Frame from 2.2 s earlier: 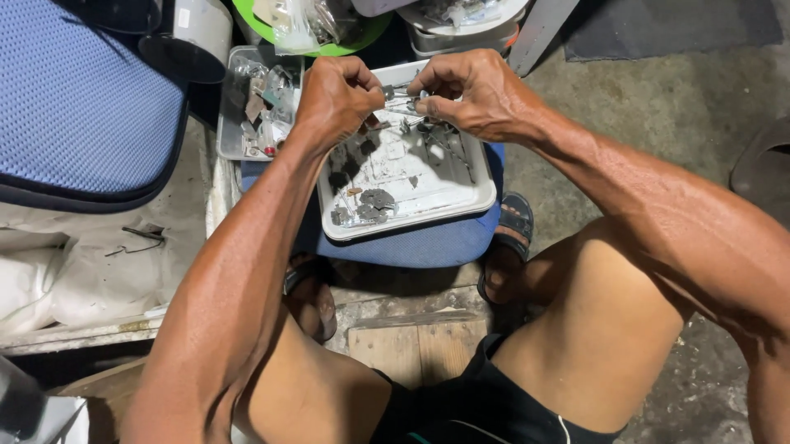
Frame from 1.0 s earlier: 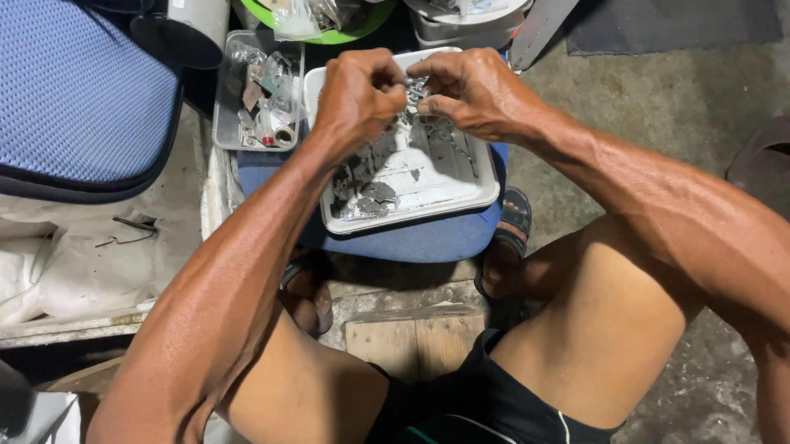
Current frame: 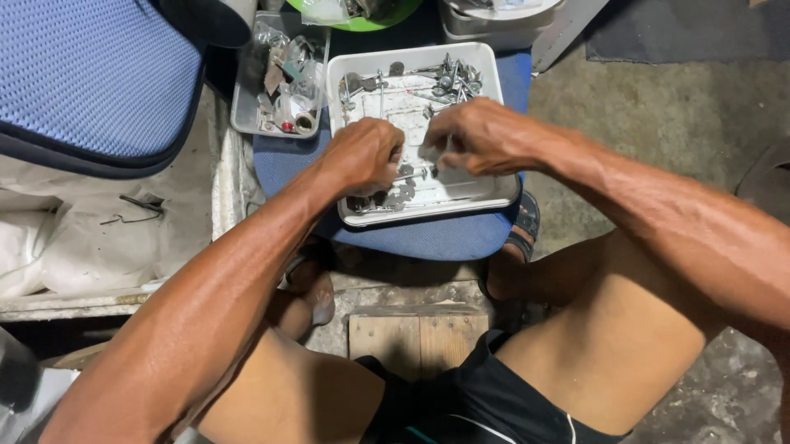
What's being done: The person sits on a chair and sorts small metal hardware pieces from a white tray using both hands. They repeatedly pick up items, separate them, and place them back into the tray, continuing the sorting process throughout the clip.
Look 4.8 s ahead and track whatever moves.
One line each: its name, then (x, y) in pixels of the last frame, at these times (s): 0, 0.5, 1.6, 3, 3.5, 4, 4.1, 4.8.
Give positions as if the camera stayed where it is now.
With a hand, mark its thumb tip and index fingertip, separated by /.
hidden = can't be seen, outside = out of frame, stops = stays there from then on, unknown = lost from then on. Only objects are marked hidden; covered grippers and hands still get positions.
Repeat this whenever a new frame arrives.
silver roofing nail: (412, 175) (419, 169) (468, 112) (437, 99) hidden hidden hidden hidden
dark grey washer: (369, 84) hidden (416, 74) (434, 93) hidden hidden hidden hidden
left hand: (388, 171)/(388, 170) (340, 85)/(363, 100) (412, 77)/(408, 80) (424, 92)/(428, 95) (348, 128)/(371, 126) (356, 86)/(375, 87) (350, 90)/(368, 91) (407, 111)/(404, 114)
right hand: (444, 161)/(437, 154) (438, 169)/(443, 173) (480, 124)/(494, 115) (449, 99)/(464, 97) (490, 134)/(483, 118) (489, 110)/(491, 108) (491, 110)/(482, 89) (472, 118)/(464, 93)

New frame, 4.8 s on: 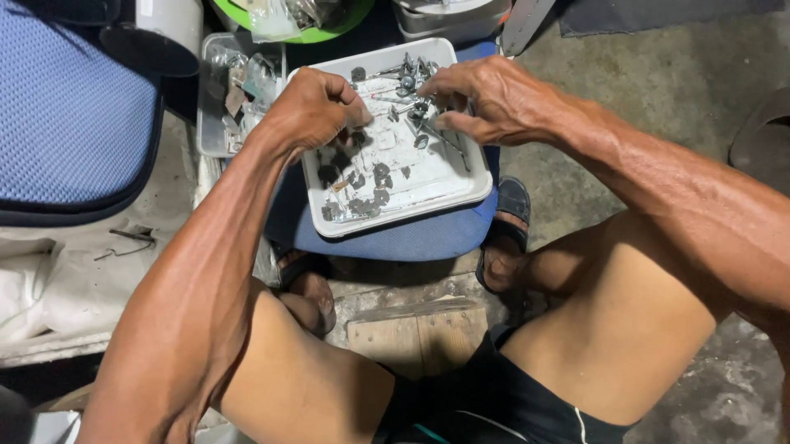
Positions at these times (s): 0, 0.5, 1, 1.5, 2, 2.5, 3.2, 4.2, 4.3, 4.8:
dark grey washer: (358, 74) (367, 70) (377, 65) (389, 60) (383, 72) (403, 83) hidden hidden hidden hidden
left hand: (368, 117)/(365, 120) (349, 76)/(351, 81) (349, 68)/(361, 64) (388, 61)/(383, 61) (379, 77)/(374, 73) (399, 86)/(398, 87) (325, 109)/(349, 101) (337, 118)/(356, 106) (341, 118)/(359, 110) (327, 94)/(342, 88)
right hand: (432, 118)/(422, 92) (421, 85)/(422, 86) (417, 76)/(422, 74) (431, 85)/(427, 76) (410, 84)/(408, 78) (417, 89)/(427, 82) (444, 134)/(415, 101) (427, 107)/(423, 118) (431, 84)/(422, 93) (440, 103)/(404, 82)

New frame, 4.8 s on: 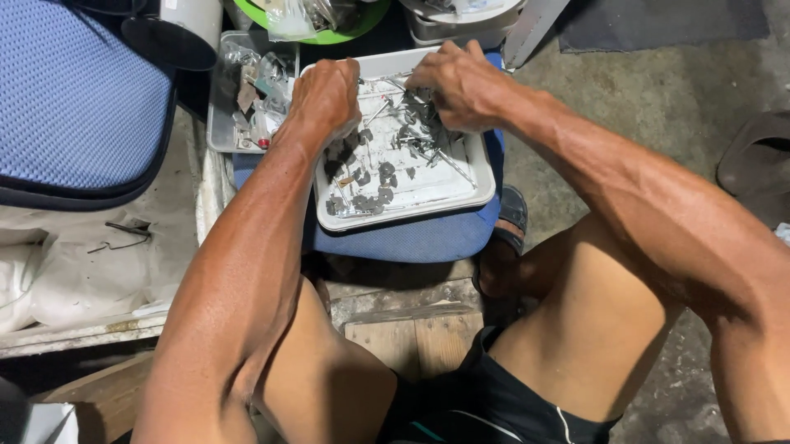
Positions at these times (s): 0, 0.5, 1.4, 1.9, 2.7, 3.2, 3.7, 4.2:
left hand: (334, 95)/(350, 90) (332, 111)/(350, 112) (331, 78)/(353, 90) (338, 113)/(348, 114) (358, 134)/(362, 133) (355, 143)/(361, 142) (322, 130)/(335, 129) (324, 125)/(340, 126)
right hand: (446, 109)/(411, 87) (462, 100)/(437, 80) (450, 94)/(416, 62) (454, 104)/(452, 97) (442, 115)/(441, 120) (408, 143)/(420, 142) (432, 112)/(423, 114) (432, 156)/(426, 146)

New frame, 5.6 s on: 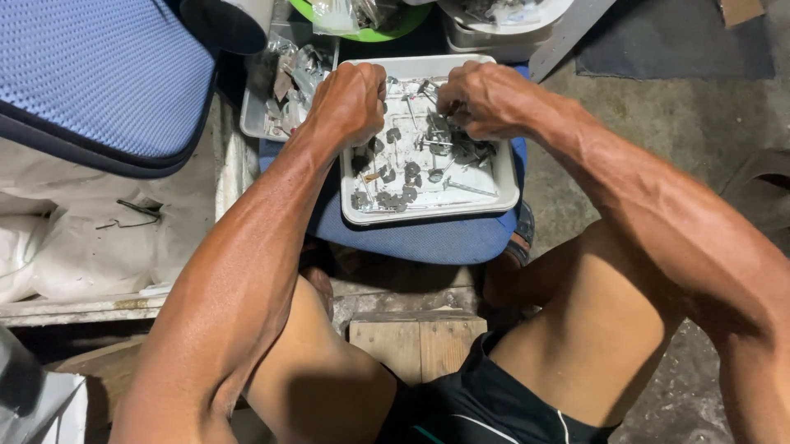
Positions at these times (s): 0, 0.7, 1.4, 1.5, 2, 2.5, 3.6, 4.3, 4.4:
silver roofing nail: hidden hidden (447, 94) (442, 106) (433, 108) (441, 80) hidden hidden hidden
dark grey washer: hidden hidden (417, 98) (420, 93) (424, 98) (437, 80) hidden hidden hidden
left hand: (362, 110)/(378, 112) (365, 109)/(384, 112) (407, 99)/(408, 96) (410, 95)/(412, 92) (419, 98)/(419, 97) (428, 73)/(436, 76) (364, 121)/(368, 133) (447, 76)/(446, 67) (447, 79)/(441, 70)
right hand: (463, 114)/(450, 115) (479, 127)/(468, 125) (456, 90)/(462, 100) (456, 103)/(457, 113) (446, 117)/(453, 125) (450, 75)/(450, 87) (476, 79)/(483, 76) (459, 93)/(462, 79) (452, 91)/(462, 85)

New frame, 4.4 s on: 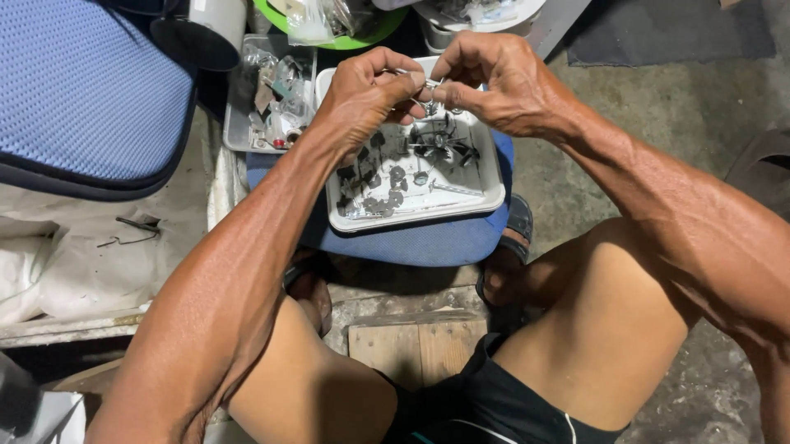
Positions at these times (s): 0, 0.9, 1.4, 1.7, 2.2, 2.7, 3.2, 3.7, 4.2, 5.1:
silver roofing nail: (422, 80) (457, 119) (446, 131) (435, 133) (434, 141) (429, 141) (413, 138) (412, 123) hidden hidden
dark grey washer: hidden hidden hidden hidden hidden (379, 125) (396, 131) (408, 123) hidden hidden
left hand: (422, 82)/(417, 72) (341, 134)/(356, 154) (396, 118)/(396, 119) (366, 117)/(373, 120) (328, 159)/(345, 168) (375, 125)/(371, 127) (389, 131)/(388, 129) (403, 121)/(404, 125) (392, 149)/(397, 153) (380, 137)/(382, 141)
right hand: (426, 94)/(437, 87) (466, 119)/(470, 117) (452, 135)/(443, 132) (442, 133)/(440, 132) (445, 139)/(441, 139) (438, 142)/(430, 139) (424, 143)/(417, 139) (419, 127)/(410, 105) (438, 99)/(427, 81) (461, 166)/(459, 162)

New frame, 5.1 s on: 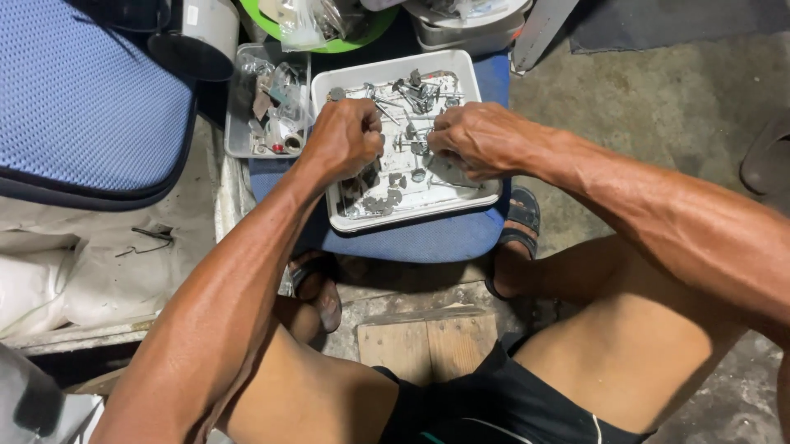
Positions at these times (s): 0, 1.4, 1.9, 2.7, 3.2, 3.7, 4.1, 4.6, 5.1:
dark grey washer: hidden (391, 134) (384, 133) (375, 128) (365, 114) (367, 105) (388, 92) hidden hidden
left hand: (375, 137)/(376, 141) (377, 136)/(384, 134) (372, 135)/(375, 135) (363, 128)/(367, 131) (358, 114)/(356, 115) (358, 111)/(360, 108) (382, 101)/(380, 93) (398, 94)/(396, 91) (381, 80)/(383, 78)
right hand: (457, 161)/(454, 158) (470, 145)/(463, 129) (466, 108)/(466, 119) (448, 121)/(464, 132) (407, 112)/(417, 116) (400, 103)/(401, 104) (406, 72)/(402, 77) (413, 91)/(410, 88) (401, 71)/(395, 64)

